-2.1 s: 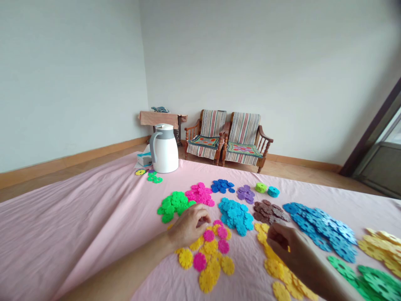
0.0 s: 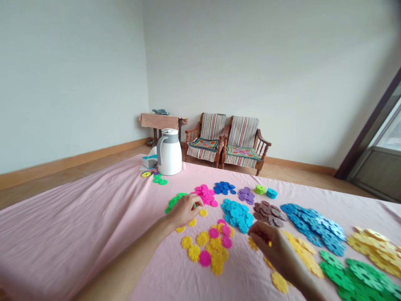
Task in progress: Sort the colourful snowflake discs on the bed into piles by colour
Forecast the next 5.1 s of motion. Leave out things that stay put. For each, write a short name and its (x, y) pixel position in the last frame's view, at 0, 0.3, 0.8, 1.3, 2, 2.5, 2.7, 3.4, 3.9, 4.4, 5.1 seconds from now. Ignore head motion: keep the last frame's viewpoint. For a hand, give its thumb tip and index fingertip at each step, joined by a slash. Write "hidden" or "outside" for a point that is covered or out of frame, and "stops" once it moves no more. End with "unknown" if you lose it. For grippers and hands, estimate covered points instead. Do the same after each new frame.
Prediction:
yellow snowflake disc: (203, 213) (203, 213) (217, 223) (235, 237) hidden hidden hidden hidden hidden hidden hidden
yellow snowflake disc: (180, 228) (180, 228) (180, 228) (180, 228) (183, 228) (205, 224) (227, 235) hidden hidden hidden hidden
yellow snowflake disc: (192, 222) (192, 222) (192, 222) (192, 222) (192, 222) (192, 222) (193, 221) (193, 220) (225, 232) (259, 225) hidden
yellow snowflake disc: (187, 242) (187, 242) (187, 242) (187, 242) (187, 242) (187, 242) (187, 242) (187, 242) (187, 242) (187, 242) (218, 226)
left hand: (198, 208)/(203, 209) (197, 212)/(204, 211) (207, 214)/(208, 220) (233, 233)/(233, 236) (181, 230)/(186, 227) (204, 224)/(204, 223) (227, 233)/(222, 231) (190, 225)/(195, 221) (226, 231)/(223, 229) (202, 235)/(203, 232) (218, 228)/(218, 224)
right hand: (252, 237)/(252, 245) (267, 226)/(266, 234) (257, 229)/(258, 241) (240, 234)/(240, 241) (265, 231)/(263, 237) (250, 232)/(247, 236) (235, 237)/(235, 238) (268, 231)/(269, 238) (242, 236)/(241, 237) (262, 233)/(262, 238) (247, 232)/(244, 233)

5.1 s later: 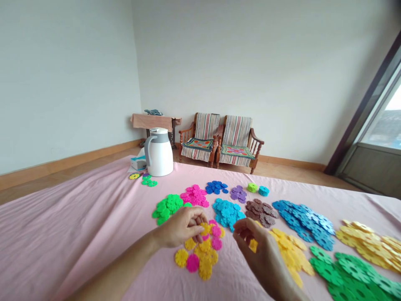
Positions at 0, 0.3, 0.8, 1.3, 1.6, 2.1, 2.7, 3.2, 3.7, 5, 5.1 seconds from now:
yellow snowflake disc: (206, 228) (218, 244) hidden hidden hidden hidden hidden hidden hidden hidden hidden
yellow snowflake disc: (190, 243) (190, 243) (190, 243) (208, 237) (219, 245) hidden hidden hidden hidden hidden hidden
pink snowflake disc: (203, 235) (203, 235) (203, 235) (203, 235) (203, 235) (204, 234) (196, 208) (191, 191) hidden hidden hidden
yellow snowflake disc: hidden hidden hidden hidden hidden hidden hidden (212, 256) (212, 256) (215, 261) (232, 267)
left hand: (205, 230)/(206, 226) (223, 246)/(226, 232) (187, 249)/(189, 236) (205, 240)/(203, 235) (213, 246)/(212, 241) (205, 242)/(209, 234) (201, 222)/(203, 228) (197, 193)/(199, 194) (218, 237)/(221, 230) (192, 250)/(197, 240) (191, 251)/(196, 240)
right hand: (236, 233)/(233, 234) (221, 242)/(221, 245) (257, 234)/(258, 242) (232, 238)/(229, 238) (224, 243)/(223, 248) (252, 237)/(255, 247) (243, 237)/(243, 247) (244, 237)/(243, 248) (243, 238)/(243, 249) (222, 273)/(212, 266) (228, 270)/(225, 272)

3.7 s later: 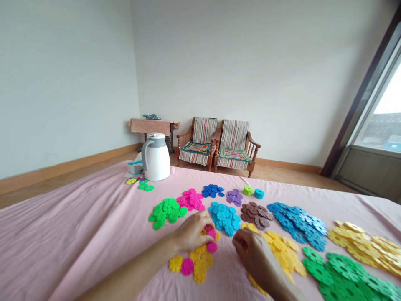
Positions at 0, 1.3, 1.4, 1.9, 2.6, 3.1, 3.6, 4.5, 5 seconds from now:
yellow snowflake disc: (207, 260) (210, 265) (227, 271) hidden hidden hidden hidden hidden hidden
yellow snowflake disc: hidden hidden (200, 274) (200, 274) (200, 274) (200, 274) (200, 274) (199, 276) (230, 277)
left hand: (213, 240)/(216, 233) (187, 254)/(193, 243) (186, 255)/(192, 244) (187, 255)/(193, 244) (188, 248)/(191, 241) (197, 242)/(203, 236) (195, 257)/(201, 245) (196, 234)/(201, 236) (197, 236)/(201, 236)
right hand: (238, 241)/(237, 251) (216, 276)/(206, 270) (222, 273)/(219, 275) (207, 292)/(191, 275) (224, 257)/(232, 274) (226, 244)/(229, 258) (221, 255)/(206, 250) (197, 285)/(186, 261) (224, 273)/(221, 275)

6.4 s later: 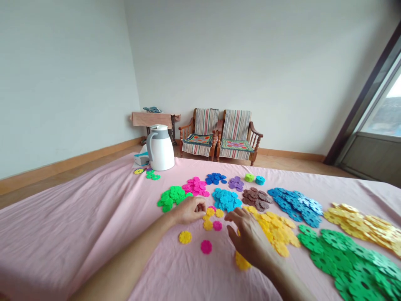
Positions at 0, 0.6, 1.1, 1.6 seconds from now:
pink snowflake disc: (206, 247) (206, 247) (207, 249) (213, 236)
left hand: (203, 215)/(205, 216) (201, 211)/(201, 211) (195, 208)/(197, 208) (193, 205)/(194, 206)
right hand: (232, 229)/(225, 227) (225, 231)/(219, 225) (215, 250)/(204, 235) (215, 237)/(213, 234)

